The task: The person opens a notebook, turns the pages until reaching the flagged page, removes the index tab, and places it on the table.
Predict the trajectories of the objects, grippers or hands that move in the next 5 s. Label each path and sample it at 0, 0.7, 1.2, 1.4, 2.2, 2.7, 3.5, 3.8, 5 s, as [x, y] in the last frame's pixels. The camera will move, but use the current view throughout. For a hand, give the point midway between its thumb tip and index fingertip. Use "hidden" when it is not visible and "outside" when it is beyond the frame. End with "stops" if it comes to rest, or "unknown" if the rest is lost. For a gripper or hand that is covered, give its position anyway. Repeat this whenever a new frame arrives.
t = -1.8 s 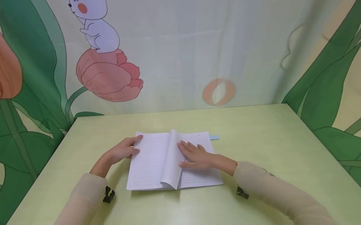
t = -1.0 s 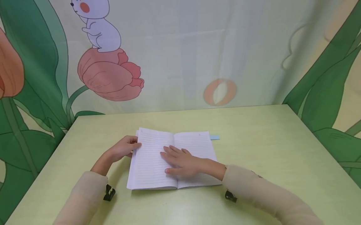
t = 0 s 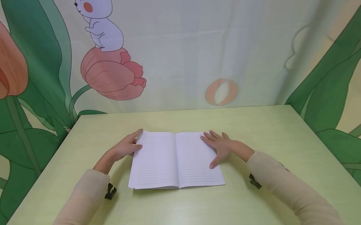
right hand: [203, 148] [202, 148] [202, 142] [202, 142] [199, 139] [173, 148] [163, 182] [175, 159] [203, 139]

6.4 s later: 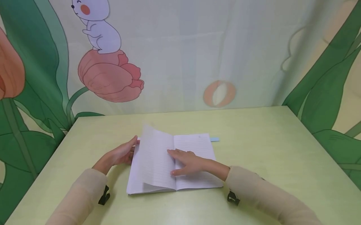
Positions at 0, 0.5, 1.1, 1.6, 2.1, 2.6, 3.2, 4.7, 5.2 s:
right hand: [171, 158] [172, 167] [200, 143] [201, 142] [196, 143] [176, 160] [174, 167] [198, 141] [185, 150]

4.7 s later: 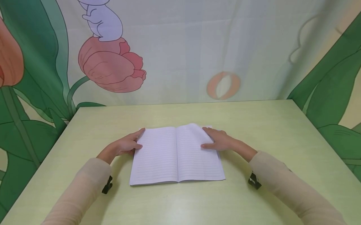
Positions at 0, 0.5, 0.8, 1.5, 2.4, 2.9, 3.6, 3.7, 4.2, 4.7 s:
right hand: [201, 134] [188, 144] [176, 152] [175, 158] [203, 133] unknown

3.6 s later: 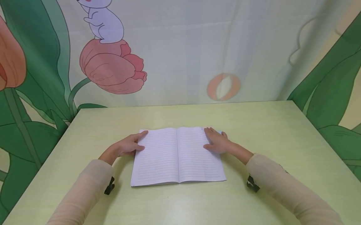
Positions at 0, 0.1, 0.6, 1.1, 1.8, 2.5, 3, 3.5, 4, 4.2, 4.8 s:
right hand: [203, 135] [203, 134] [197, 130] [193, 120] [169, 133] [157, 156] [178, 143] [201, 132] [201, 133] [199, 130] [185, 125]

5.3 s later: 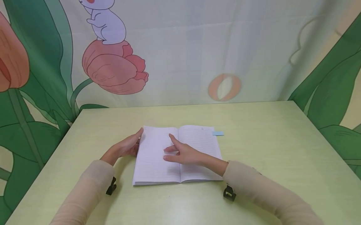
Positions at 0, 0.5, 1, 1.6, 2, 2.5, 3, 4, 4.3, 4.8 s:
right hand: [168, 142] [184, 137] [203, 132] [205, 133] [203, 128] [185, 127] [164, 146] [198, 138] [205, 136] [204, 135]

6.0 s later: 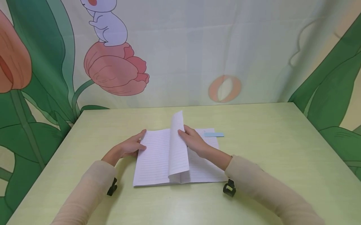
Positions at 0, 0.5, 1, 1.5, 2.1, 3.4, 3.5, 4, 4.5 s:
right hand: [178, 129] [161, 145] [165, 149] [182, 143] [204, 136] [215, 134] [215, 133] [215, 130] [214, 128]

